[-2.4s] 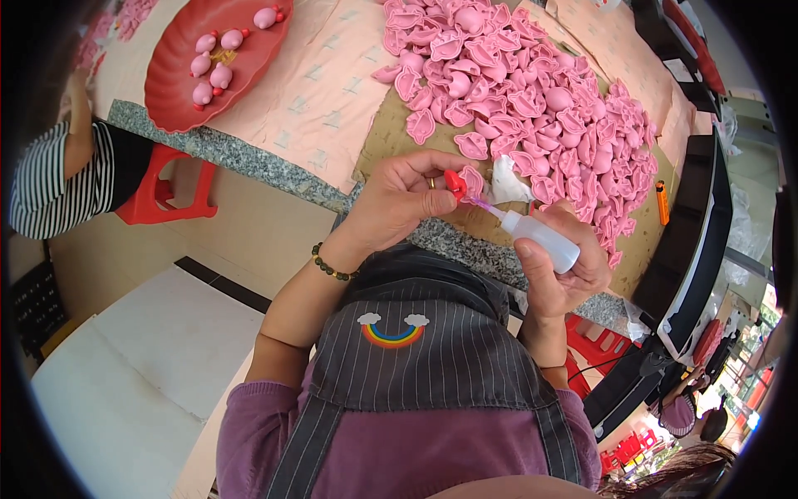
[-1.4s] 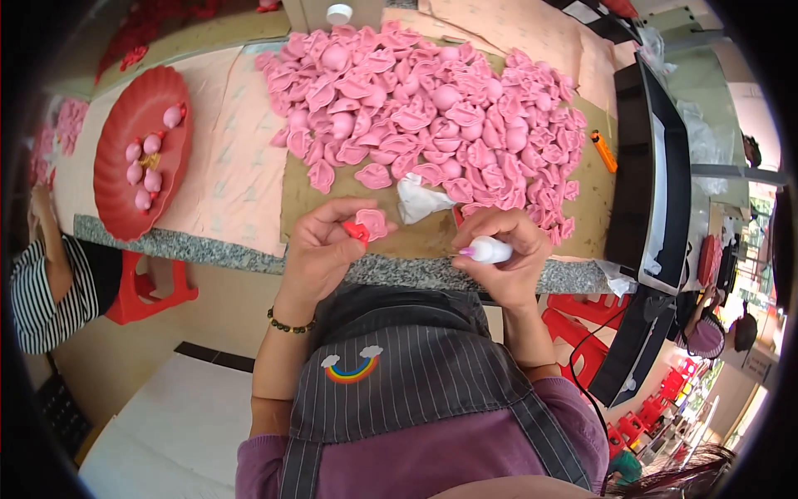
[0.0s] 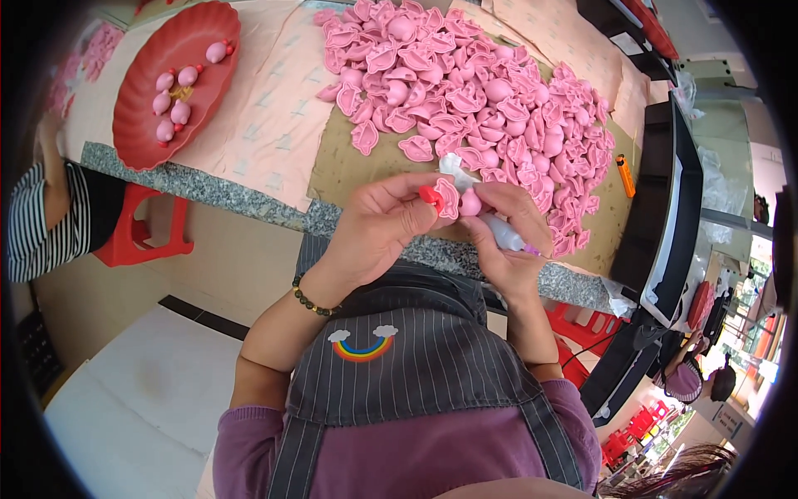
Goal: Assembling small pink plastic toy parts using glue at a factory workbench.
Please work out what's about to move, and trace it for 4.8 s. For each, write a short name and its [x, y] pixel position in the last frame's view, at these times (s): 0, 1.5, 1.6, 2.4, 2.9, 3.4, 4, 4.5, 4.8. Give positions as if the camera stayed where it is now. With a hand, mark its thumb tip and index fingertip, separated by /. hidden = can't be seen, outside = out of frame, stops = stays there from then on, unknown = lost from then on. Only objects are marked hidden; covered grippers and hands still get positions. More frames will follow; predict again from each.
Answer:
glue bottle with purple nozzle: [505, 235] [496, 239] [496, 239] [481, 241] [478, 248] [469, 221] [467, 237] [478, 226] [490, 225]
pink toy half-shell: [446, 198] [453, 200] [453, 200] [448, 211] [445, 218] [434, 202] [421, 216] [431, 210] [449, 213]
red toy feet piece: [431, 197] [440, 207] [440, 207] [447, 223] [445, 228] [431, 195] [422, 204] [440, 215] [461, 212]
pink toy half-shell: [470, 202] [465, 206] [465, 206] [461, 216] [457, 222] [446, 205] [434, 220] [440, 207] [453, 210]
left hand: [425, 205]/[446, 176] [439, 219]/[451, 185] [440, 219]/[451, 185] [433, 219]/[440, 196] [432, 228]/[430, 207] [409, 207]/[428, 175] [410, 219]/[421, 191] [427, 238]/[431, 194] [444, 228]/[447, 189]
right hand: [473, 215]/[483, 190] [457, 218]/[467, 196] [455, 219]/[467, 197] [431, 232]/[453, 192] [427, 237]/[448, 199] [412, 224]/[439, 175] [408, 238]/[434, 189] [430, 227]/[437, 190] [447, 224]/[453, 190]

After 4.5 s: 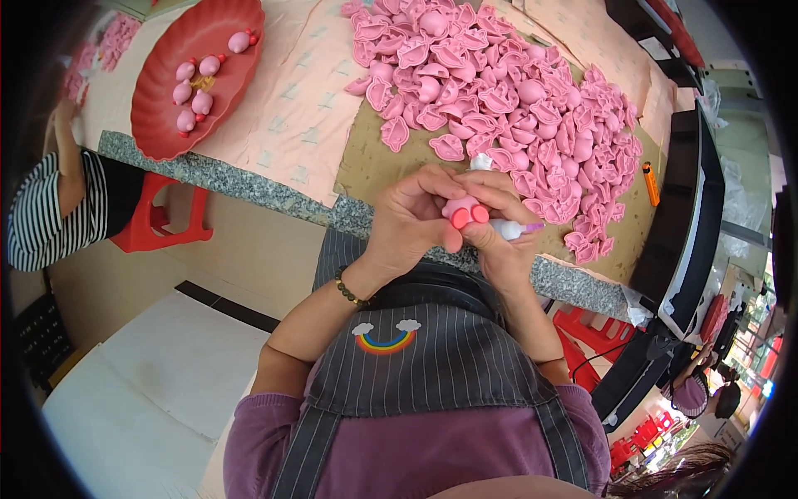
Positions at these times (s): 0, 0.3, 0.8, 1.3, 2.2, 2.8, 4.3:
glue bottle with purple nozzle: [507, 228] [519, 228] [510, 223] [511, 229] [477, 217] [478, 236] [516, 254]
pink toy half-shell: [458, 207] [471, 211] [465, 210] [457, 207] [282, 75] [216, 38] [216, 38]
red toy feet piece: [470, 216] [489, 213] [490, 209] hidden hidden hidden [227, 32]
pink toy half-shell: [466, 205] [474, 209] [470, 210] [462, 207] [283, 74] [216, 38] [216, 38]
left hand: [457, 239]/[462, 193] [472, 228]/[477, 189] [480, 231]/[478, 182] [463, 226]/[464, 186] [277, 0]/outside outside [413, 144]/[404, 116]
right hand: [459, 227]/[468, 189] [476, 225]/[484, 190] [487, 224]/[481, 188] [463, 216]/[473, 196] [446, 204]/[440, 197] [444, 223]/[438, 212] [479, 232]/[487, 223]

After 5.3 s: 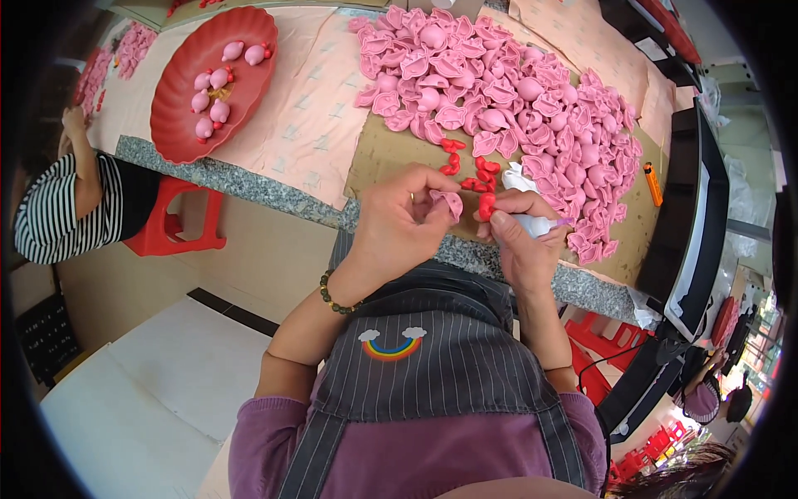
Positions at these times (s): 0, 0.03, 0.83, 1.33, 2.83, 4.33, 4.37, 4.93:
glue bottle with purple nozzle: [535, 225] [535, 225] [517, 223] [514, 225] [505, 234] [526, 224] [526, 224] [520, 228]
pink toy half-shell: [448, 205] [451, 205] [459, 207] [463, 206] [467, 213] [454, 191] [454, 191] hidden
red toy feet piece: [486, 206] [488, 206] [475, 214] [472, 217] [451, 207] [436, 191] [436, 191] hidden
left hand: [452, 203]/[459, 182] [454, 204]/[463, 185] [460, 216]/[472, 192] [458, 212]/[467, 196] [455, 224]/[463, 182] [435, 199]/[449, 173] [435, 199]/[449, 174] unknown
right hand: [490, 223]/[496, 207] [491, 221]/[498, 205] [475, 221]/[485, 206] [474, 222]/[480, 204] [470, 219]/[469, 207] [502, 233]/[525, 212] stops

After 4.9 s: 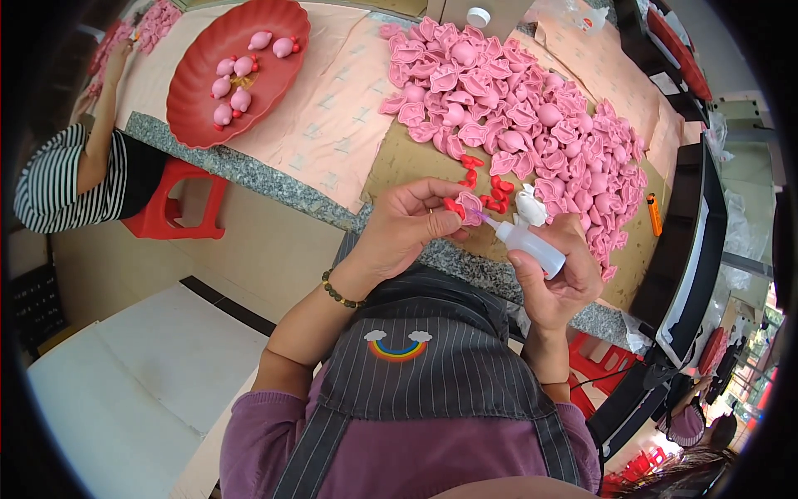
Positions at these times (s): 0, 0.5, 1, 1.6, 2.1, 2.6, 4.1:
pink toy half-shell: hidden hidden [470, 211] [469, 211] [464, 207] [462, 202] [455, 193]
red toy feet piece: hidden hidden [455, 210] [453, 210] [450, 207] [447, 203] [439, 195]

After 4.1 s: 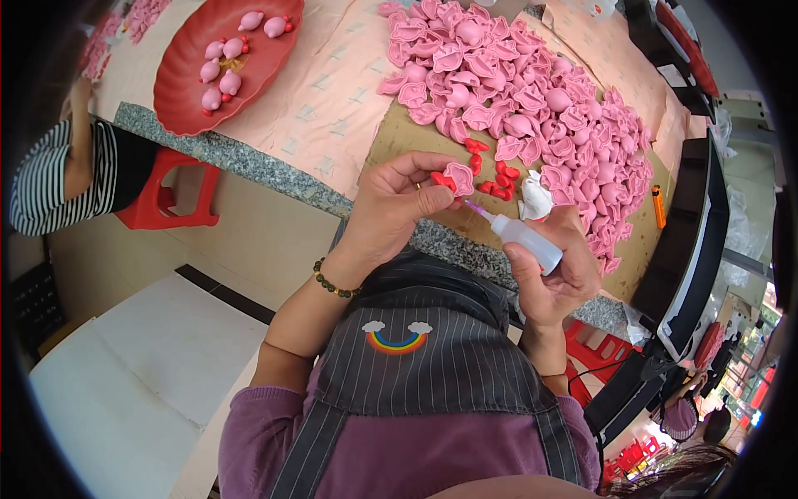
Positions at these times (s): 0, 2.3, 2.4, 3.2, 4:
left hand: [446, 190]/[454, 160] [434, 187]/[451, 159] [434, 188]/[451, 159] [436, 200]/[453, 167] [436, 202]/[452, 168]

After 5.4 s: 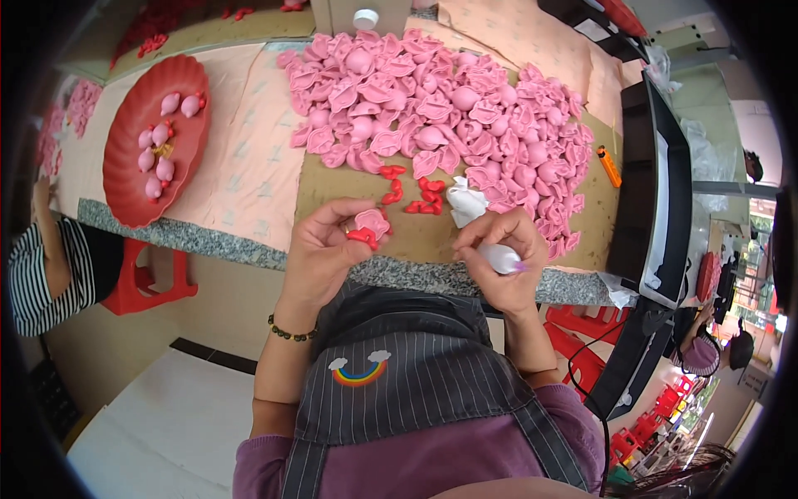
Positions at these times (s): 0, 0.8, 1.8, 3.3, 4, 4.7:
glue bottle with purple nozzle: [501, 258] [592, 158] [489, 233] [473, 257] [471, 255] [457, 275]
pink toy half-shell: [372, 223] [381, 221] [409, 225] [422, 228] [422, 232] [423, 260]
red toy feet piece: [363, 237] [371, 236] [397, 236] [420, 240] [419, 242] [430, 270]
pink toy half-shell: hidden hidden [434, 222] [435, 233] [433, 234] [433, 259]
left hand: [367, 251]/[369, 204] [371, 241]/[381, 200] [392, 234]/[412, 199] [421, 250]/[424, 211] [421, 250]/[425, 213] [418, 278]/[423, 244]
right hand: [466, 247]/[487, 239] [565, 143]/[569, 131] [444, 237]/[445, 215] [439, 250]/[443, 232] [429, 253]/[442, 232] [421, 281]/[432, 242]

